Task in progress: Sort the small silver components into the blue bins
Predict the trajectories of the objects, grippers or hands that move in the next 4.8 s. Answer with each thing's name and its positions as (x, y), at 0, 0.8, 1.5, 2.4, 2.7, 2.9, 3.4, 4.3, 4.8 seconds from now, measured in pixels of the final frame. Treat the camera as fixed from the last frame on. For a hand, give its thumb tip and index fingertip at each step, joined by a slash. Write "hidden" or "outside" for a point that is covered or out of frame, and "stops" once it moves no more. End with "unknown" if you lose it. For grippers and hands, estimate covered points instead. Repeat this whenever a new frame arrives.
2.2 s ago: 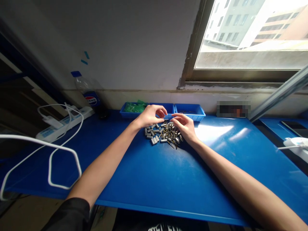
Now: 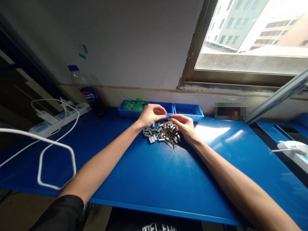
thin metal pin: hidden hidden hidden hidden hidden (161, 122) (169, 117) hidden hidden
left hand: (169, 118)/(166, 114) (158, 122)/(164, 123) (167, 118)/(171, 114) (160, 123)/(165, 125) (158, 123)/(163, 123) (160, 122)/(166, 119) (171, 118)/(167, 116) (157, 123)/(163, 122) (158, 120)/(166, 118)
right hand: (172, 119)/(170, 117) (181, 116)/(178, 111) (173, 119)/(171, 116) (181, 117)/(181, 110) (179, 117)/(179, 112) (179, 117)/(178, 113) (171, 120)/(171, 117) (180, 117)/(179, 111) (178, 117)/(177, 114)

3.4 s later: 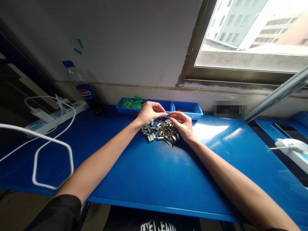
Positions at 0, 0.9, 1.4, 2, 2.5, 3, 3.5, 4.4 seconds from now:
thin metal pin: hidden hidden (159, 119) (166, 117) hidden hidden hidden hidden
thin metal pin: hidden hidden hidden hidden hidden (159, 121) (164, 115) hidden
left hand: (170, 116)/(166, 114) (156, 121)/(162, 121) (157, 119)/(165, 116) (165, 118)/(174, 107) (157, 123)/(167, 115) (156, 122)/(166, 115) (166, 113)/(167, 106) (164, 121)/(167, 119)
right hand: (170, 118)/(170, 115) (179, 115)/(178, 109) (177, 116)/(176, 112) (168, 119)/(167, 117) (174, 115)/(176, 109) (173, 116)/(174, 111) (168, 119)/(169, 115) (176, 113)/(178, 109)

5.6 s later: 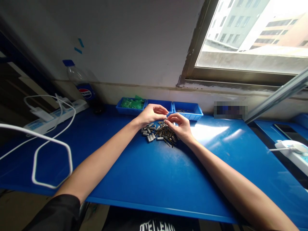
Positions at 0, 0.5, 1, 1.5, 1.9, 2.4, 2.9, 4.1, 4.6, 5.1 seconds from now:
small silver cylinder: (167, 117) (158, 106) hidden hidden hidden hidden hidden hidden hidden hidden
thin metal pin: hidden hidden hidden hidden hidden hidden (158, 126) (166, 117) (179, 111) hidden
left hand: (168, 119)/(168, 114) (161, 109)/(159, 106) (157, 123)/(161, 121) (153, 125)/(159, 127) (155, 129)/(161, 128) (154, 131)/(160, 128) (156, 129)/(160, 127) (167, 119)/(165, 116) (152, 127)/(157, 127) (150, 130)/(156, 130)
right hand: (165, 123)/(168, 120) (169, 117)/(169, 116) (170, 117)/(170, 116) (171, 117)/(170, 116) (171, 117)/(170, 116) (172, 117)/(169, 116) (171, 117)/(170, 116) (169, 119)/(169, 118) (178, 113)/(180, 109) (178, 114)/(177, 112)

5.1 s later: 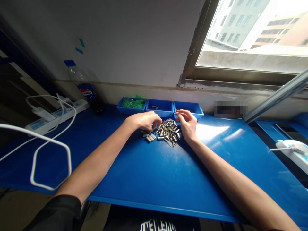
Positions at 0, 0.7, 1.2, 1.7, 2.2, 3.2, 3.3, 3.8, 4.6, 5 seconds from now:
thin metal pin: hidden hidden (163, 121) (168, 115) (179, 111) hidden hidden hidden hidden hidden
thin metal pin: hidden hidden hidden hidden hidden (161, 120) (163, 118) (169, 119) hidden hidden
left hand: (150, 130)/(157, 130) (152, 129)/(160, 127) (161, 122)/(164, 123) (169, 117)/(165, 116) (164, 121)/(171, 120) (161, 121)/(166, 118) (164, 119)/(167, 115) (168, 120)/(169, 114) (165, 121)/(168, 119) (168, 115)/(167, 113)
right hand: (179, 114)/(178, 112) (179, 115)/(178, 113) (177, 116)/(175, 115) (170, 117)/(170, 116) (182, 111)/(183, 108) (174, 116)/(172, 116) (173, 116)/(172, 115) (172, 117)/(172, 115) (179, 114)/(178, 113) (171, 118)/(171, 115)

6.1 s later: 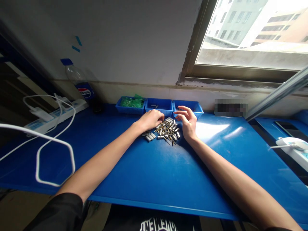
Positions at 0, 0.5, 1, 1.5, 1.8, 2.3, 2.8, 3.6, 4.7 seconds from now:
thin metal pin: hidden hidden hidden hidden (162, 122) (167, 114) (176, 113) hidden hidden
small silver cylinder: hidden hidden hidden hidden hidden hidden hidden (162, 121) (161, 108)
left hand: (161, 121)/(163, 122) (160, 119)/(161, 120) (167, 119)/(166, 116) (161, 125)/(162, 124) (161, 123)/(163, 122) (167, 115)/(165, 111) (165, 121)/(164, 118) (161, 122)/(164, 121) (165, 109)/(162, 109)
right hand: (179, 115)/(178, 108) (179, 114)/(178, 109) (169, 117)/(169, 116) (178, 113)/(178, 107) (178, 113)/(176, 109) (170, 117)/(169, 111) (177, 114)/(175, 111) (178, 114)/(177, 108) (170, 116)/(169, 114)

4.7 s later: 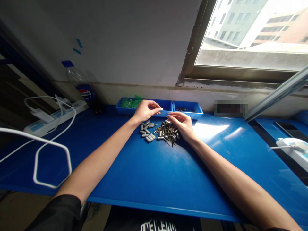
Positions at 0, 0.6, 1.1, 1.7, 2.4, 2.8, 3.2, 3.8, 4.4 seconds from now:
thin metal pin: hidden (158, 124) (167, 117) (174, 114) hidden hidden hidden hidden hidden
thin metal pin: hidden hidden hidden hidden (162, 120) (165, 118) (169, 117) (180, 112) hidden
thin metal pin: hidden hidden hidden hidden hidden hidden hidden (161, 121) (167, 116)
left hand: (164, 110)/(161, 110) (155, 125)/(160, 125) (165, 118)/(166, 117) (165, 118)/(166, 118) (161, 121)/(162, 122) (165, 119)/(165, 117) (160, 123)/(161, 121) (158, 122)/(162, 121) (168, 118)/(166, 112)
right hand: (170, 117)/(168, 115) (172, 116)/(171, 115) (172, 116)/(171, 115) (174, 114)/(174, 113) (178, 114)/(177, 112) (168, 119)/(167, 116) (170, 118)/(169, 116) (178, 113)/(181, 107) (169, 119)/(168, 116)

